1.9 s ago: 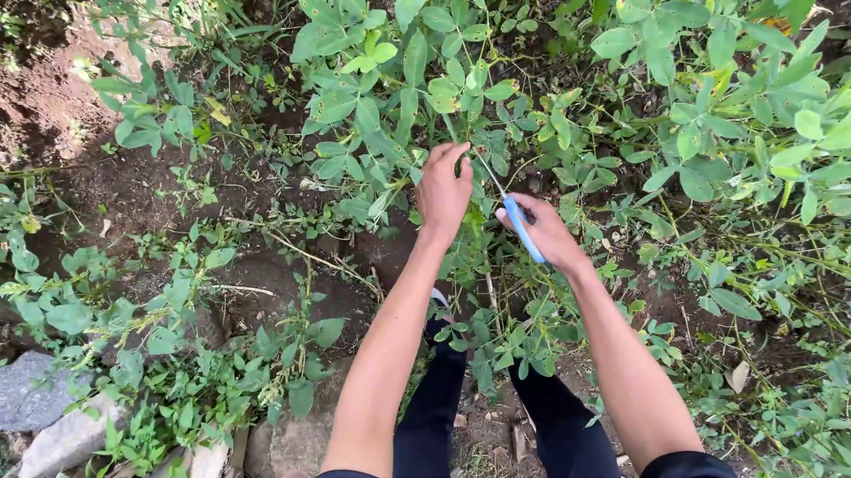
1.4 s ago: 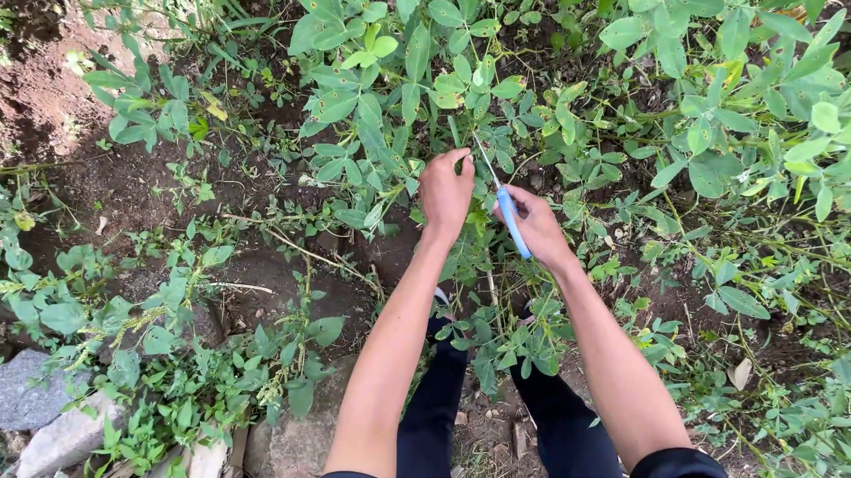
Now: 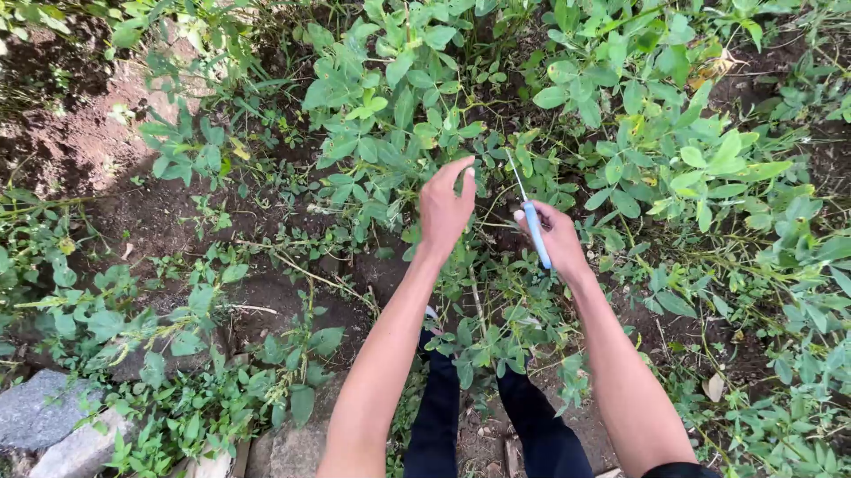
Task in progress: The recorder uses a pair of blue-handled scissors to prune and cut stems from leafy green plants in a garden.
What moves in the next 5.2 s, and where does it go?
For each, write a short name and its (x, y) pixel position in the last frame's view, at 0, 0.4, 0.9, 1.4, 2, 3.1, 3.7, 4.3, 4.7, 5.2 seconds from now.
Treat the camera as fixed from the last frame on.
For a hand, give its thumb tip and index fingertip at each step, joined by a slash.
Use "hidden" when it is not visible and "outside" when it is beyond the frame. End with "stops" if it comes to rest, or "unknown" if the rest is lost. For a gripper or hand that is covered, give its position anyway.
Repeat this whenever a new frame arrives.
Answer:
blue-handled scissors: (529, 211) (522, 193) (505, 180) (496, 171) (512, 177) outside outside outside outside outside
left hand: (470, 174)/(471, 157) (482, 155)/(480, 132) (471, 154)/(468, 126) (470, 153)/(463, 133) (473, 165)/(468, 139) outside/(704, 429) outside outside outside outside
right hand: (517, 216)/(521, 206) (510, 198)/(515, 190) (494, 185)/(499, 178) (484, 174)/(491, 179) (499, 181)/(497, 186) outside outside outside outside outside

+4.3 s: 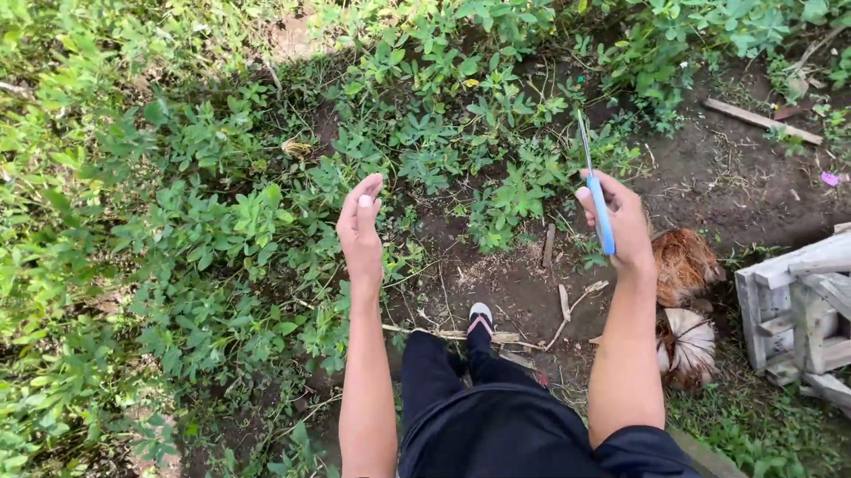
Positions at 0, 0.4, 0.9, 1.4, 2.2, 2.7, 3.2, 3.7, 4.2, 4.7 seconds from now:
blue-handled scissors: (593, 185) (612, 197) (610, 147) (584, 68) (521, 69) (490, 104) (490, 109) (490, 104) (490, 108) (484, 113)
left hand: (364, 197)/(372, 176) (401, 159)/(412, 142) (427, 127)/(434, 112) (435, 102)/(437, 89) (430, 63)/(432, 57) (451, 82)/(451, 79) (462, 90)/(457, 84) (466, 98)/(462, 87) (461, 100)/(466, 95) (460, 91)/(438, 75)
right hand: (580, 194)/(582, 175) (596, 202)/(601, 186) (599, 155)/(595, 143) (577, 76)/(569, 67) (513, 73)/(512, 71) (484, 104)/(482, 110) (484, 106)/(484, 116) (483, 103)/(485, 109) (484, 107)/(488, 112) (477, 111)/(480, 119)

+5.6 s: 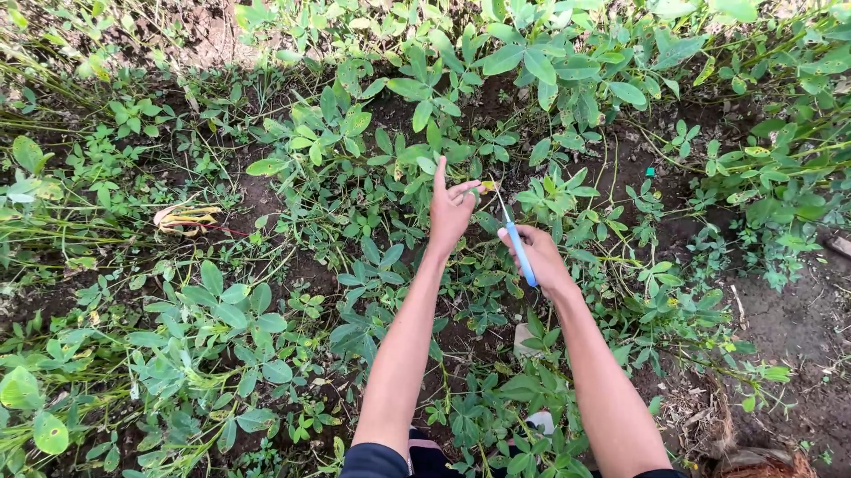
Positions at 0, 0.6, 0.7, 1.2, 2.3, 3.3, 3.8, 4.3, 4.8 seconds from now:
blue-handled scissors: (512, 231) (508, 231) (509, 231) (506, 236) (503, 231) (613, 282) hidden hidden hidden
left hand: (473, 194)/(439, 157) (458, 194)/(439, 158) (453, 195)/(440, 160) (470, 192)/(460, 169) (477, 191)/(465, 170) (360, 266)/(356, 231) unknown
right hand: (501, 233)/(502, 231) (496, 234)/(496, 231) (497, 235)/(497, 234) (495, 239)/(500, 235) (490, 232)/(492, 233) (590, 290)/(578, 294) unknown

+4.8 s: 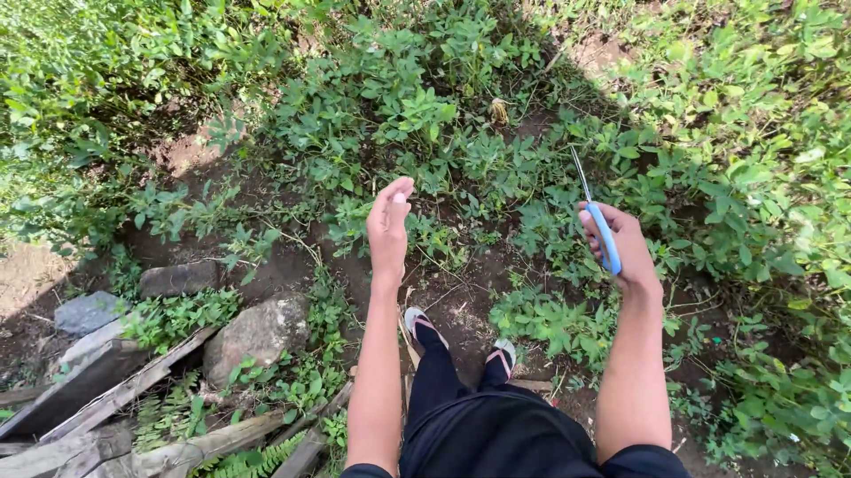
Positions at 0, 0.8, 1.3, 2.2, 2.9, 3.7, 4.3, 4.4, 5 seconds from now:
blue-handled scissors: (594, 212) (514, 111) (517, 36) (483, 95) (476, 114) (471, 112) (470, 114) (470, 116) (470, 109)
left hand: (400, 195)/(406, 180) (361, 76)/(370, 68) (398, 31)/(401, 25) (437, 70)/(440, 66) (456, 89)/(459, 90) (461, 103)/(463, 101) (457, 101)/(456, 98) (459, 104)/(458, 99) (461, 104)/(462, 102)
right hand: (583, 216)/(577, 207) (501, 113)/(504, 115) (507, 39)/(508, 42) (478, 97)/(479, 100) (470, 113)/(473, 119) (465, 111)/(467, 117) (464, 114)/(465, 119) (464, 115)/(466, 122) (464, 108)/(464, 114)

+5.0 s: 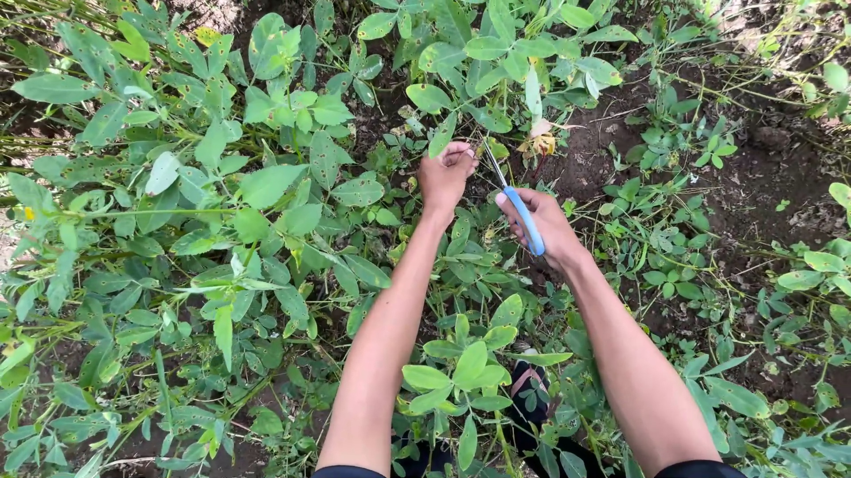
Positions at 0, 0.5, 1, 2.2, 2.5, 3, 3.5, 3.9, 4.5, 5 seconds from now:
blue-handled scissors: (511, 195) (510, 200) (562, 298) hidden hidden hidden hidden hidden hidden hidden
left hand: (470, 153)/(471, 147) (463, 156)/(462, 148) (461, 217)/(461, 202) unknown
right hand: (498, 199)/(495, 203) (497, 205)/(497, 213) (539, 329)/(531, 293) unknown

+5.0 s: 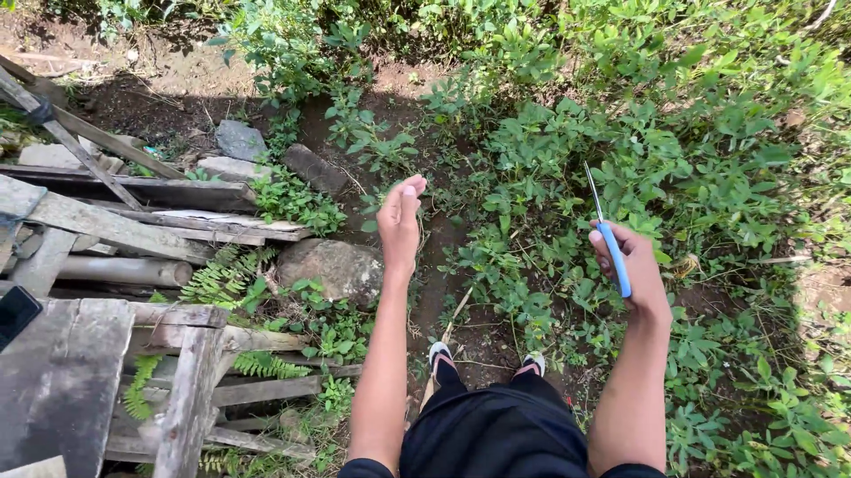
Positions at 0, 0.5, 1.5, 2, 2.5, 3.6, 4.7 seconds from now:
blue-handled scissors: (605, 230) (528, 187) (428, 73) (398, 119) (390, 130) (387, 133) (377, 139)
left hand: (409, 188)/(420, 178) (324, 164)/(338, 155) (302, 80)/(310, 77) (326, 113)/(331, 111) (351, 131)/(354, 129) (357, 133)/(356, 129) (358, 133)/(356, 131)
right hand: (593, 236)/(589, 225) (515, 191)/(517, 184) (419, 80)/(426, 75) (391, 125)/(401, 119) (390, 136)/(393, 125) (381, 135)/(387, 139) (373, 137)/(372, 147)

